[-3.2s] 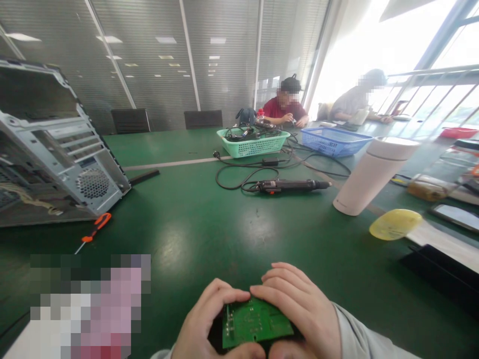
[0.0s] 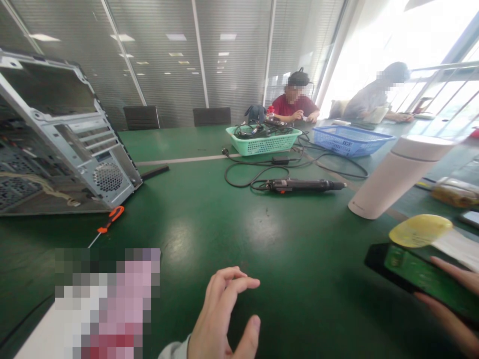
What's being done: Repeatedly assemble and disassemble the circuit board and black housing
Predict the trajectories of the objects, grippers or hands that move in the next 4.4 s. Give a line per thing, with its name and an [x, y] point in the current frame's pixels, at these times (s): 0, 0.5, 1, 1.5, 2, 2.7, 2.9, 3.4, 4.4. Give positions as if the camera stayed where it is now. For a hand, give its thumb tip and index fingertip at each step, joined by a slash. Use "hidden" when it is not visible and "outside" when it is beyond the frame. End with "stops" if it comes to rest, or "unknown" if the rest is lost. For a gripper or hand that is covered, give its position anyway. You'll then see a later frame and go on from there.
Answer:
green circuit board with display: hidden [293, 310] hidden hidden hidden [268, 295] [268, 298] [279, 293] [277, 305]
black plastic housing: hidden [297, 318] [285, 300] [285, 306] [285, 307] [275, 294] [275, 292] [286, 294] [286, 304]
left hand: [243, 317]/[258, 287] [241, 315]/[254, 276] [243, 301]/[242, 267] [237, 298]/[246, 272] [236, 295]/[241, 273] [242, 306]/[242, 266] [237, 307]/[245, 272] [246, 311]/[251, 279] [249, 315]/[253, 292]

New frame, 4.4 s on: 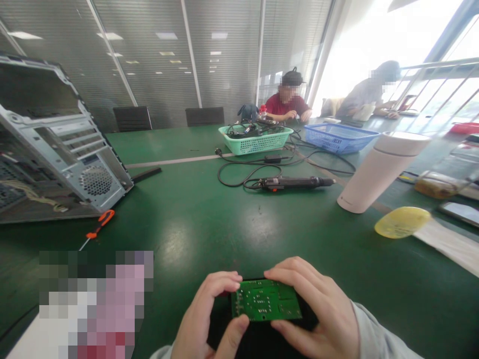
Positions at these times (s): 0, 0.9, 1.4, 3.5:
green circuit board with display: [266, 301] [226, 274] [219, 271] [224, 275]
black plastic housing: [271, 299] [275, 295] [286, 276] [396, 250]
left hand: [238, 313]/[241, 290] [212, 283]/[216, 265] [197, 267]/[210, 273] [201, 284]/[217, 275]
right hand: [271, 316]/[264, 280] [272, 320]/[265, 261] [291, 252]/[277, 258] unknown

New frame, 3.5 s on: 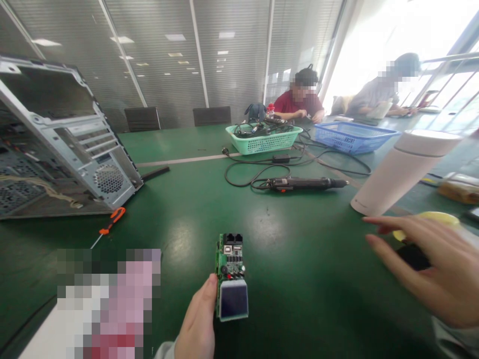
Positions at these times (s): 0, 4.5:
left hand: [210, 284]/[225, 275] [243, 315]/[260, 292]

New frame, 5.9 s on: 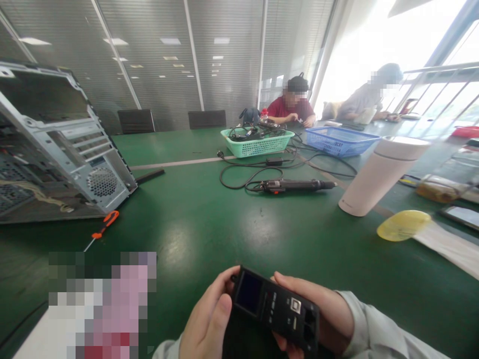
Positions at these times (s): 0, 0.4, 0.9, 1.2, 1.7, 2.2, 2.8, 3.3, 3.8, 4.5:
green circuit board with display: hidden hidden [269, 272] [266, 283] [265, 288] [262, 289] [256, 297] [217, 264] [224, 274] [224, 274]
black plastic housing: [275, 308] [279, 276] [272, 275] [269, 285] [269, 288] [267, 288] [279, 285] [271, 275] [276, 269] [278, 279]
left hand: [221, 291]/[237, 272] [223, 283]/[234, 267] [232, 292]/[235, 261] [237, 300]/[242, 275] [236, 297]/[240, 281] [232, 298]/[237, 277] [244, 303]/[243, 275] [204, 265]/[227, 267] [210, 268]/[234, 271] [213, 270]/[232, 277]
right hand: [263, 266]/[269, 328] [273, 254]/[268, 305] [276, 284]/[269, 266] [279, 295]/[265, 269] [266, 309]/[263, 270] [278, 298]/[269, 276] [282, 298]/[267, 253] [280, 281]/[269, 251] [282, 269]/[273, 247] [285, 258]/[269, 299]

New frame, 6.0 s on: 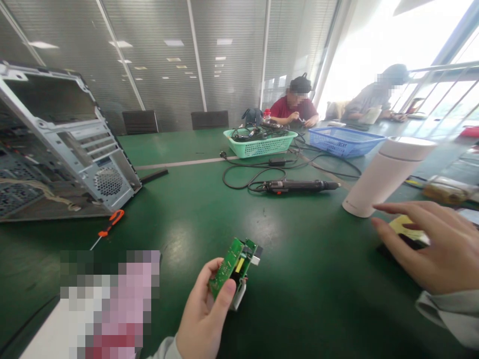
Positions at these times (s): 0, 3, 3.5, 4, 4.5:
green circuit board with display: [236, 271] hidden hidden [375, 243] [256, 291]
black plastic housing: [404, 251] hidden hidden [374, 251] [255, 289]
left hand: [233, 278]/[228, 265] [238, 307]/[256, 295] [238, 306]/[256, 296] [236, 304]/[254, 294] [244, 305]/[238, 266]

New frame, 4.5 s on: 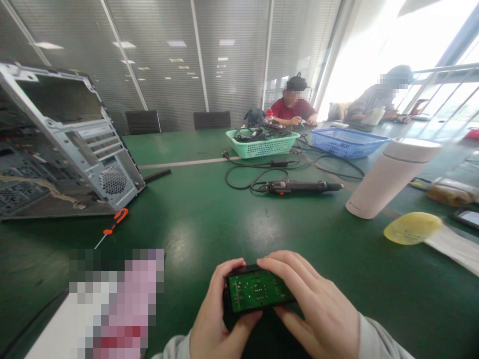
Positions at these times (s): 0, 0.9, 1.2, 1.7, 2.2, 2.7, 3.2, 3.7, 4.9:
green circuit board with display: [260, 290] hidden hidden [269, 277] [275, 284] [274, 284] [270, 299] [237, 277] [232, 288]
black plastic housing: [260, 287] [278, 296] [280, 293] [273, 281] [280, 283] [280, 280] [278, 283] [292, 273] [300, 263]
left hand: [248, 304]/[242, 265] [234, 289]/[246, 267] [228, 277]/[237, 262] [242, 295]/[243, 269] [247, 297]/[249, 277] [244, 297]/[247, 275] [261, 311]/[259, 282] [221, 268]/[237, 267] [221, 264]/[244, 284]
right hand: [288, 300]/[253, 267] [269, 260]/[273, 304] [272, 259]/[273, 302] [280, 291]/[268, 271] [281, 297]/[273, 265] [276, 299]/[274, 268] [277, 306]/[263, 265] [284, 282]/[278, 245] [297, 242]/[291, 266]

